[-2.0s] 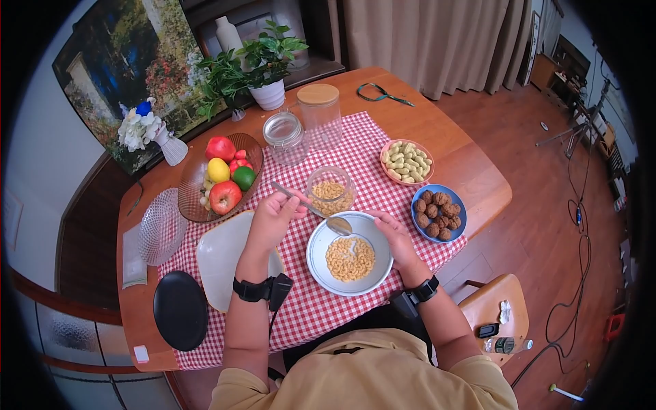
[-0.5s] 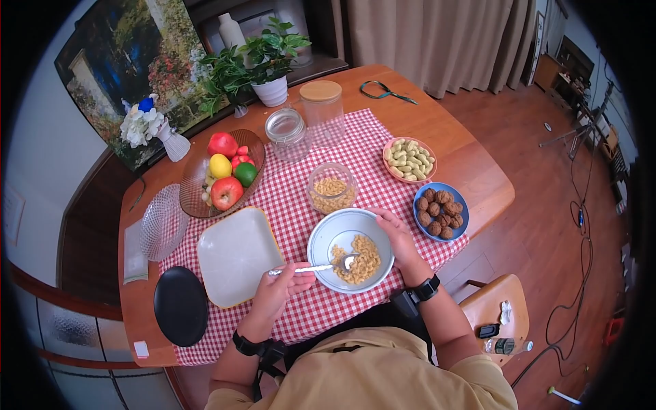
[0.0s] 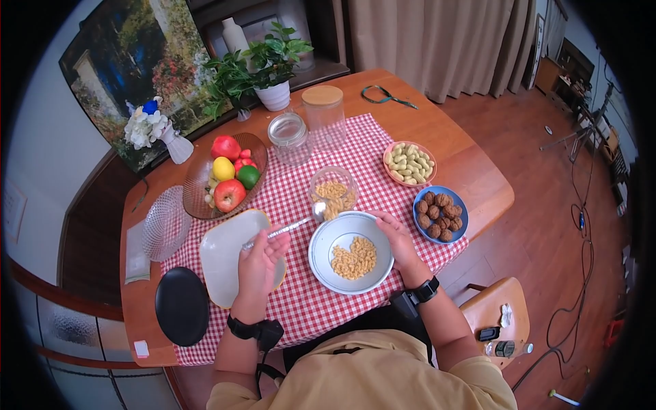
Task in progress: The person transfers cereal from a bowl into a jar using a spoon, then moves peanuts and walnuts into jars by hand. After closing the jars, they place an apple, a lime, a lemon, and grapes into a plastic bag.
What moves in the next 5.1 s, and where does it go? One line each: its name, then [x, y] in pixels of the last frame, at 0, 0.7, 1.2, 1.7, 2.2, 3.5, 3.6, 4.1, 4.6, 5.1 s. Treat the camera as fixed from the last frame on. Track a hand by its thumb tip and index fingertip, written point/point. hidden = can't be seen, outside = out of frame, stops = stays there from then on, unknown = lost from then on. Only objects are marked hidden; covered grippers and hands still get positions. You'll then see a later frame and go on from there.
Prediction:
metal spoon: [292, 225] [307, 223] [324, 268] [297, 230] [298, 229] [389, 255] [389, 260] [379, 250] [380, 254] [368, 245]
left hand: [259, 230]/[275, 227] [280, 229]/[291, 225] [294, 267]/[310, 267] [266, 237]/[282, 232] [303, 227]/[303, 208] [325, 256]/[319, 239] [325, 256]/[323, 243] [319, 253]/[326, 241] [323, 250]/[329, 239] [305, 246]/[330, 241]
right hand: [378, 219]/[366, 215] [377, 220]/[366, 215] [378, 220]/[366, 215] [378, 219]/[367, 214] [379, 219]/[369, 214] [406, 266]/[402, 263] [409, 268]/[403, 267] [403, 256]/[394, 253] [409, 251]/[396, 251] [392, 239]/[380, 240]

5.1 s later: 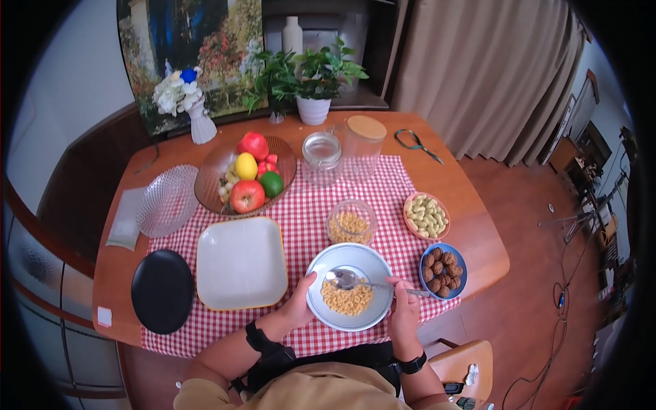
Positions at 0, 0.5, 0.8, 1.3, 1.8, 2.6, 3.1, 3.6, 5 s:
metal spoon: [375, 285] [369, 265] [367, 222] [380, 172] [376, 174] [379, 171] [393, 167] [392, 162] [386, 176]
white bowl with blue rim: [350, 287] [337, 269] [339, 228] [353, 173] [348, 176] [340, 173] [340, 173] [343, 173] [349, 173]
left hand: [316, 271]/[338, 271] [307, 276]/[324, 262] [309, 233]/[321, 223] [321, 173]/[323, 166] [316, 172]/[321, 171] [315, 176]/[310, 170] [315, 176]/[310, 169] [318, 175]/[315, 168] [325, 173]/[320, 164]
right hand: [399, 285]/[387, 283] [390, 255]/[374, 245] [393, 207]/[373, 200] [407, 161]/[390, 151] [397, 153]/[379, 157] [391, 149]/[384, 164] [402, 152]/[398, 160] [401, 150]/[397, 158] [394, 155]/[392, 165]

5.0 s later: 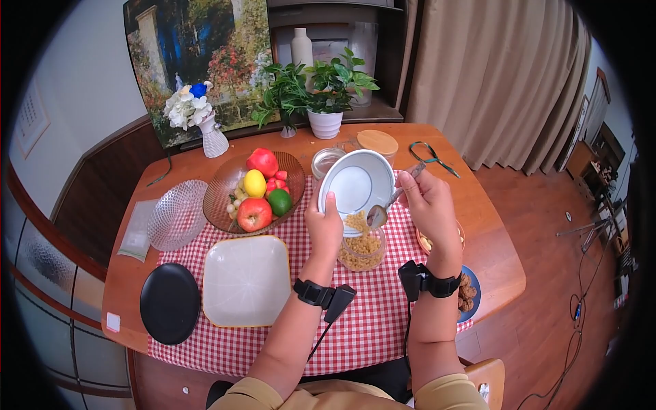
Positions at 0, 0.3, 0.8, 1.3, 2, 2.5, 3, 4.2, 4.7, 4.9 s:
metal spoon: [394, 197] [394, 190] [388, 196] [381, 194] [380, 198] [382, 200] [392, 183] [429, 303] [426, 220] [425, 193]
white bowl with blue rim: [357, 193] [357, 193] [357, 193] [356, 193] [357, 193] [357, 193] [343, 185] [429, 214] [435, 200] [433, 187]
left hand: [332, 193]/[327, 183] [333, 192]/[328, 183] [332, 193]/[327, 182] [332, 193]/[327, 182] [331, 196]/[328, 182] [332, 196]/[329, 181] [316, 194]/[313, 183] [401, 278]/[404, 274] [388, 329]/[387, 328] [389, 328]/[387, 327]
right hand: [402, 175]/[401, 184] [403, 173]/[400, 181] [398, 177]/[397, 186] [393, 179]/[393, 186] [390, 183]/[389, 191] [392, 183]/[391, 192] [406, 166]/[399, 176] [458, 215]/[445, 209] [455, 197]/[448, 194] [449, 185]/[444, 182]

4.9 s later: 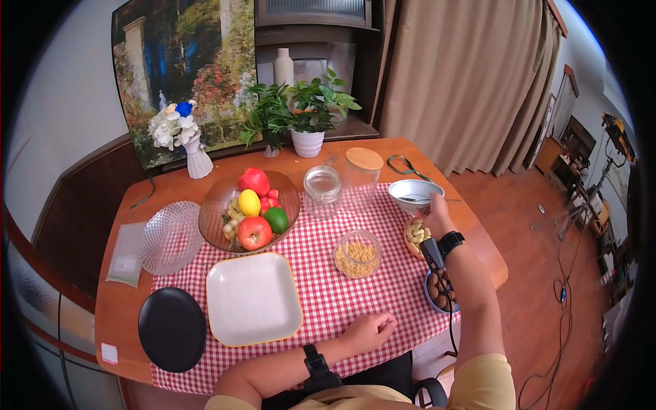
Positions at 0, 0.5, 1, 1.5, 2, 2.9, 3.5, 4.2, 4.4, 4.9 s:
metal spoon: [424, 200] [411, 195] stops
white bowl with blue rim: [415, 196] [401, 191] stops
short glass cereal jar: [358, 254] [358, 254] [358, 254] [351, 254] [312, 252] stops
tall clear glass jar: [360, 182] [360, 182] [360, 182] [360, 182] [360, 182] [360, 176] [371, 201] [336, 292] [344, 287] [344, 287]
round wooden lid: [364, 158] [364, 158] [364, 158] [364, 158] [364, 158] [359, 154] [385, 180] [341, 277] [364, 249] [356, 234]
left hand: [395, 325]/[392, 325] [395, 324]/[393, 323] [394, 324]/[392, 323] [392, 325]/[391, 323] [392, 325]/[392, 323] [393, 325]/[390, 325] [392, 325]/[391, 322] [395, 344]/[389, 342] stops
right hand: [429, 192]/[424, 190] [418, 189]/[413, 190] [415, 193]/[417, 193] [341, 261]/[350, 230] [299, 257]/[307, 228] [345, 166]/[366, 147] [373, 197]/[392, 166] [334, 305]/[336, 253] [359, 277]/[356, 231] [383, 235]/[363, 243]

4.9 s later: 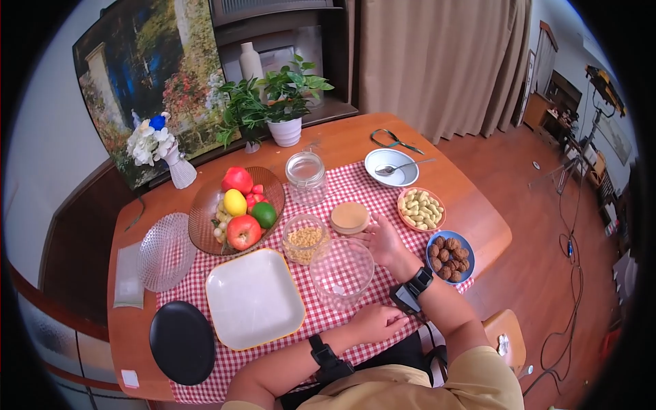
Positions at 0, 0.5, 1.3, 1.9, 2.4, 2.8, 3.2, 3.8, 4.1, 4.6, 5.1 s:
pink peanut bowl: [421, 209] [422, 209] [399, 273] [397, 274] [397, 276] [396, 276] [388, 289] [390, 274] [390, 275] [396, 278] [396, 277]
left hand: [407, 321]/[397, 323] [406, 320]/[395, 322] [386, 291]/[391, 295] [390, 299]/[390, 313] [390, 299]/[391, 313] [390, 299]/[391, 312] [392, 300]/[393, 312] [394, 310]/[394, 314] [394, 307]/[394, 313] [390, 300]/[392, 312] unknown
right hand: [375, 212]/[355, 224] [408, 222]/[395, 221] [413, 296]/[420, 315] [382, 281]/[388, 259] [389, 269]/[394, 261] [395, 259]/[401, 255] [350, 262]/[356, 250] [323, 286]/[338, 284] [324, 282]/[336, 281] [398, 265]/[406, 254] [386, 286]/[393, 266]

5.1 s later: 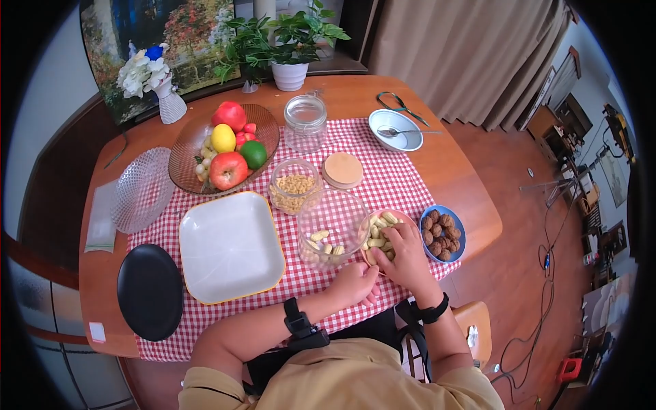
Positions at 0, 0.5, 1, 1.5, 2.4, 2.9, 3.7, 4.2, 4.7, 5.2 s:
right hand: [376, 251]/[386, 230] [382, 236]/[388, 234] [398, 219]/[401, 221] [303, 223]/[318, 224] [380, 256]/[392, 236] [380, 246]/[384, 234] [391, 231]/[394, 230] [365, 201]/[369, 209] [301, 227]/[321, 226] [298, 229]/[319, 233]

